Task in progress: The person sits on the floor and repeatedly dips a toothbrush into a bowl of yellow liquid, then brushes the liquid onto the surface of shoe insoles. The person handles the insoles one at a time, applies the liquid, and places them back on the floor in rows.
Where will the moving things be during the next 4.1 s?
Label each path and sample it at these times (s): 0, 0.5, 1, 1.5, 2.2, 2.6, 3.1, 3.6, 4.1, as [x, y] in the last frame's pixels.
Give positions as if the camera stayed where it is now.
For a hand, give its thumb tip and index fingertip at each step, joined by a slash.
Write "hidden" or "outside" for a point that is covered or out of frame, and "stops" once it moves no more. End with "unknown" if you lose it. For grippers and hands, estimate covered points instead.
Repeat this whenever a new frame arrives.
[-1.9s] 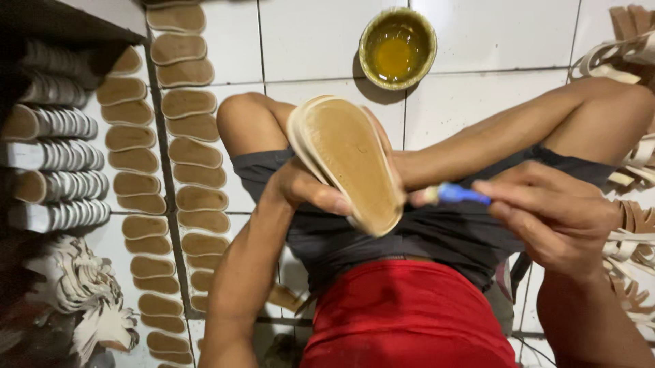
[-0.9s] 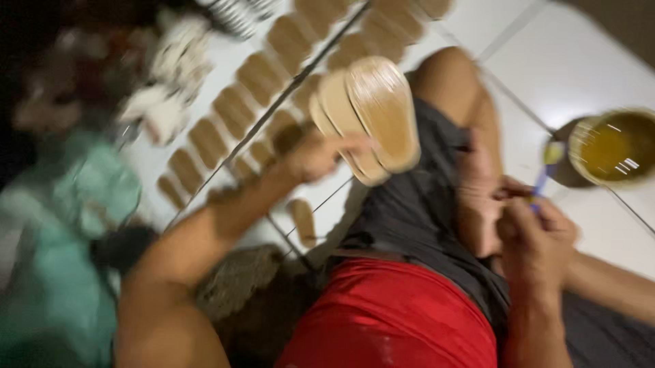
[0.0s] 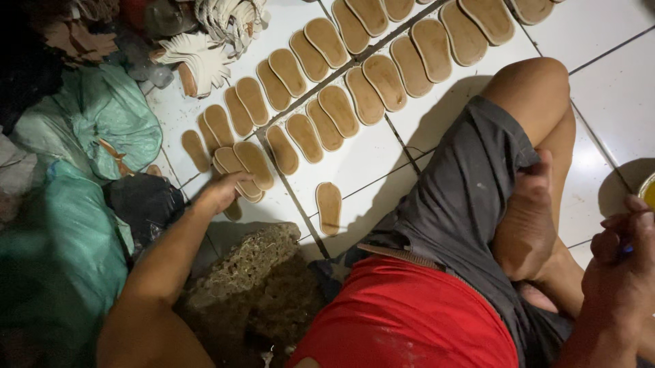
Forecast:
blue toothbrush: [626, 248] [630, 246] [618, 192] outside outside outside [651, 339] outside [629, 304]
tan insole with white rim: [254, 165] [258, 163] [277, 158] [277, 158] hidden hidden hidden hidden hidden
tan insole with white rim: [235, 171] [237, 170] [319, 157] [595, 297] [545, 175] [609, 237] outside [640, 266] outside
left hand: [253, 174]/[254, 170] [255, 173]/[254, 166] [316, 161]/[339, 168] [594, 282]/[623, 313] [543, 216]/[565, 179] [598, 245]/[624, 206] outside [619, 318]/outside outside
right hand: [648, 217]/[632, 205] [645, 217]/[629, 208] [578, 201]/[581, 189] [644, 260]/outside outside outside outside outside outside

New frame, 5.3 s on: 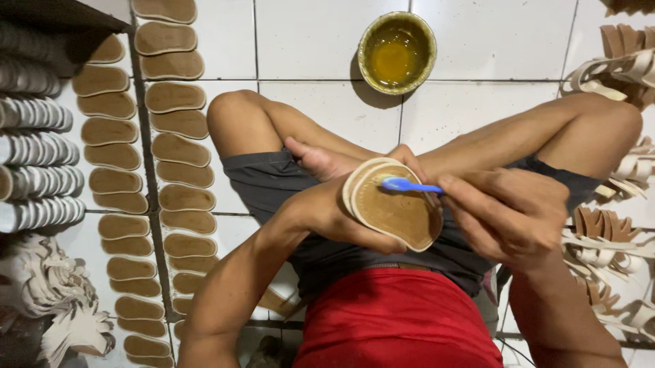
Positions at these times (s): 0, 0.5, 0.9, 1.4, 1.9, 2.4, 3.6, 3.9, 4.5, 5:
blue toothbrush: [409, 186] [393, 214] [402, 224] [410, 214] [404, 186] [454, 153] [433, 71] [440, 80] [416, 67] [451, 61]
tan insole with white rim: [397, 208] [384, 233] [372, 216] [370, 196] [356, 213] [326, 184] outside outside stops
tan insole with white rim: hidden hidden hidden hidden hidden hidden outside outside outside [234, 114]
left hand: [351, 228]/[413, 162] [305, 150]/[359, 217] [294, 164]/[357, 204] [327, 198]/[394, 193] [327, 251]/[375, 213] [367, 190]/[340, 131] outside outside outside [218, 144]/[247, 109]
right hand: [448, 199]/[441, 178] [437, 211]/[429, 196] [448, 224]/[436, 210] [449, 221]/[445, 200] [448, 203]/[446, 180] [475, 177]/[475, 157] [452, 98]/[442, 95] [457, 105]/[450, 102] [441, 86]/[438, 72] [484, 70]/[487, 72]

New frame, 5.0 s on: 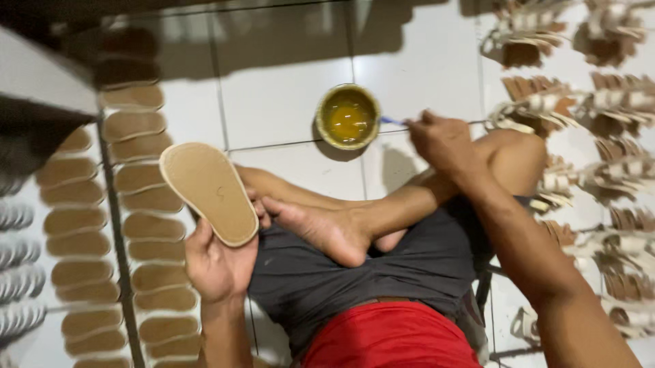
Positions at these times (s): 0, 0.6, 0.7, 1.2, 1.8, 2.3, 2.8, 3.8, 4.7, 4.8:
blue toothbrush: [391, 121] [388, 220] [388, 238] [417, 217] [368, 251] [369, 238] [380, 233] [353, 114] [375, 222] [367, 227]
tan insole with white rim: [210, 193] [382, 254] [376, 243] [374, 267] [342, 246] [364, 244] [348, 237] [271, 228] [361, 233] [365, 237]
left hand: [197, 223]/[221, 187] [367, 293]/[360, 190] [357, 282]/[353, 186] [365, 317]/[352, 204] [317, 223]/[345, 183] [389, 257]/[369, 208] [363, 271]/[357, 209] [309, 225]/[279, 182] [379, 268]/[381, 209] [378, 273]/[383, 212]
right hand: [418, 126]/[420, 126] [426, 222]/[420, 204] [423, 236]/[415, 220] [443, 219]/[442, 202] [401, 245]/[396, 230] [400, 251]/[393, 237] [413, 227]/[405, 212] [374, 132]/[372, 122] [404, 230]/[396, 215] [406, 234]/[397, 219]

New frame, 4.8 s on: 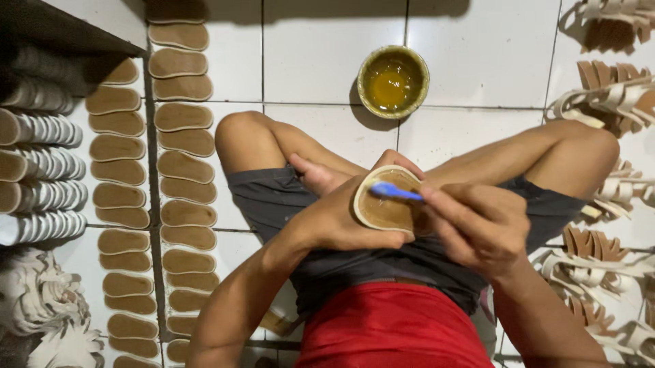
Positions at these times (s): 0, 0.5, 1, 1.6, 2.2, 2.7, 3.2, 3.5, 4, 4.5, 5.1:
blue toothbrush: [395, 191] [400, 219] [396, 235] [399, 237] [435, 188] [396, 233] [416, 119] [402, 116] [440, 86] [439, 92] outside
tan insole with white rim: [390, 202] [388, 221] [378, 227] [388, 222] [388, 209] [359, 194] [12, 187] outside [12, 228] hidden hidden
left hand: [398, 241]/[414, 179] [382, 257]/[411, 227] [357, 268]/[404, 225] [359, 264]/[409, 217] [407, 213]/[387, 161] [390, 201]/[361, 139] [57, 203]/[39, 191] outside [121, 174]/[127, 178] [299, 106]/[302, 108] [489, 174]/[489, 174]
right hand: [436, 205]/[430, 186] [440, 218]/[432, 200] [437, 235]/[428, 221] [435, 237]/[429, 221] [465, 211]/[471, 192] [424, 244]/[414, 224] [437, 140]/[428, 134] [423, 135]/[418, 131] [448, 107]/[444, 107] [440, 107]/[438, 104] outside

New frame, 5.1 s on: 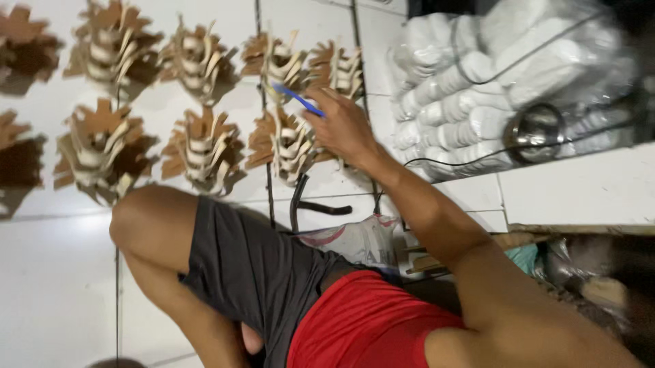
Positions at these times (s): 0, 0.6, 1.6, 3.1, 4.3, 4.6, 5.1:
blue toothbrush: [299, 99] [486, 103] outside outside outside outside outside
dark round lid: [534, 133] [546, 131] outside outside outside outside hidden
left hand: [193, 234]/[193, 233] [54, 342]/[49, 343] outside outside outside outside outside
right hand: [305, 119]/[304, 101] [491, 112]/[506, 115] outside outside outside outside outside

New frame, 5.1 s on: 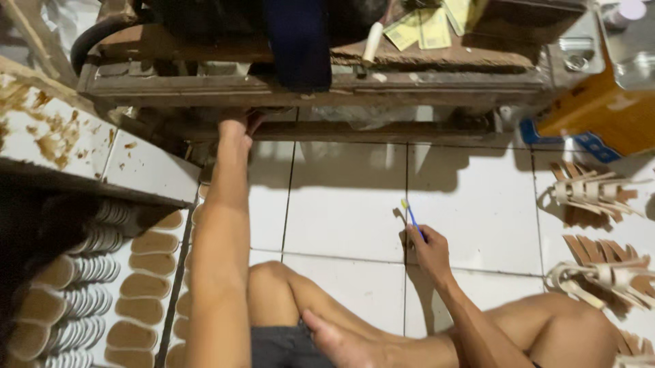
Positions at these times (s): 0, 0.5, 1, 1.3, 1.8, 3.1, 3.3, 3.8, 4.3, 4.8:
blue toothbrush: [413, 220] [412, 230] [361, 224] [267, 326] [284, 333] [283, 326] [263, 345] outside outside outside
left hand: [246, 99]/[254, 94] [267, 94]/[268, 95] outside outside outside outside outside outside outside outside
right hand: [410, 226]/[406, 232] [403, 230]/[405, 231] [367, 238]/[361, 246] [275, 341]/[269, 341] [297, 349]/[291, 350] [293, 344]/[288, 346] [280, 357]/[275, 355] outside outside outside

